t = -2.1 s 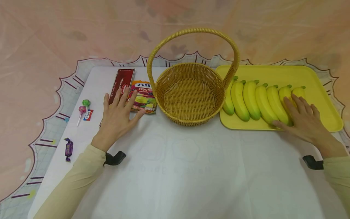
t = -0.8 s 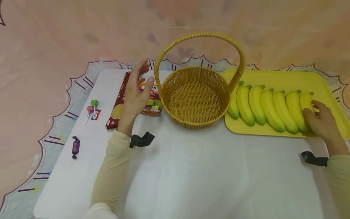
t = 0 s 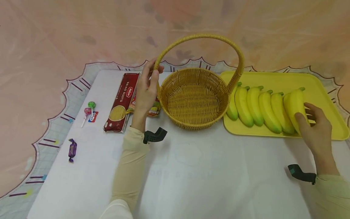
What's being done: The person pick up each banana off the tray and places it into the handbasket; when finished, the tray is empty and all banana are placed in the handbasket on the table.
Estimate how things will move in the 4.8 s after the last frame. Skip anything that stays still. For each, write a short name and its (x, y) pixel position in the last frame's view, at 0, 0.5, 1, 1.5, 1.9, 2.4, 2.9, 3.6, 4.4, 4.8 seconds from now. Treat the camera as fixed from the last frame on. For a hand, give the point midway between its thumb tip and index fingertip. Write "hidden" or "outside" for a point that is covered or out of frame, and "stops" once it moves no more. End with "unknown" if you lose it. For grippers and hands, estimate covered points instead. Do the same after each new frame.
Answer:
yellow banana: (297, 111) (265, 116) (222, 112) (184, 97) (173, 103) (174, 106) stops
yellow banana: (288, 106) (288, 106) (288, 106) (288, 106) (288, 106) (288, 106) (288, 106) (291, 110) (259, 116) (236, 117)
right hand: (298, 108) (264, 118) (222, 115) (183, 99) (170, 103) (193, 100) (263, 98) (290, 110) (260, 116) (237, 120)

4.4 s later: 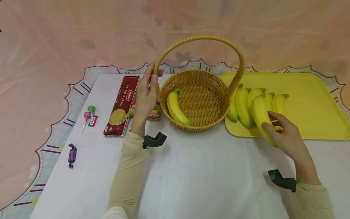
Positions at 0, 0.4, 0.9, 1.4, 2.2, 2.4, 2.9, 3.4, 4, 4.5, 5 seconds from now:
yellow banana: (262, 118) (238, 120) (202, 101) (186, 103) (191, 107) stops
yellow banana: (279, 106) (279, 106) (279, 106) (279, 106) (279, 106) (279, 106) (283, 109) (275, 114) (222, 103) (202, 103) (204, 100)
right hand: (262, 118) (238, 121) (201, 103) (183, 103) (217, 100) (242, 99) (279, 107) (272, 112) (213, 102) (194, 96) (222, 95)

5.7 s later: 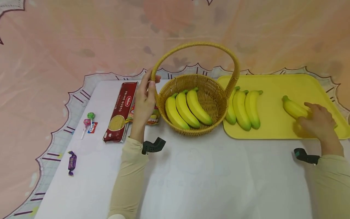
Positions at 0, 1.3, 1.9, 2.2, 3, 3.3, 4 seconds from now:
yellow banana: (296, 109) (183, 102) (169, 110) stops
yellow banana: (252, 109) (252, 109) (252, 109) (252, 109) (253, 109) (253, 113) (211, 115)
right hand: (299, 112) (178, 101) (172, 104) (201, 99) (250, 108) (251, 112) (211, 119)

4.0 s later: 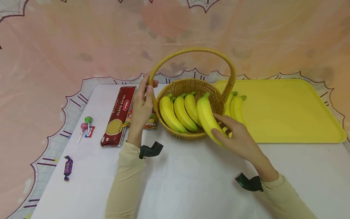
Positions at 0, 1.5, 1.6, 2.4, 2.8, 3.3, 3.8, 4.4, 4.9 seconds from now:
yellow banana: (208, 119) (180, 112) stops
yellow banana: (236, 109) (236, 109) (236, 114) (244, 124) (214, 120) (193, 106) (191, 109) stops
yellow banana: (227, 106) (227, 106) (227, 106) (227, 106) (227, 106) (227, 106) (227, 106) (229, 113) (230, 117)
right hand: (208, 122) (231, 107) (233, 109) (241, 125) (214, 121) (191, 105) (195, 103) unknown

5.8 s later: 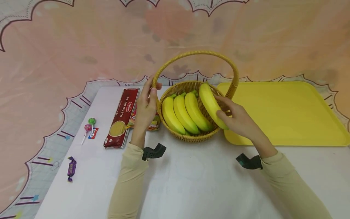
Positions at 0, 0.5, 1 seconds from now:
yellow banana: (211, 105) (203, 102) (203, 103)
right hand: (212, 104) (203, 100) (203, 102)

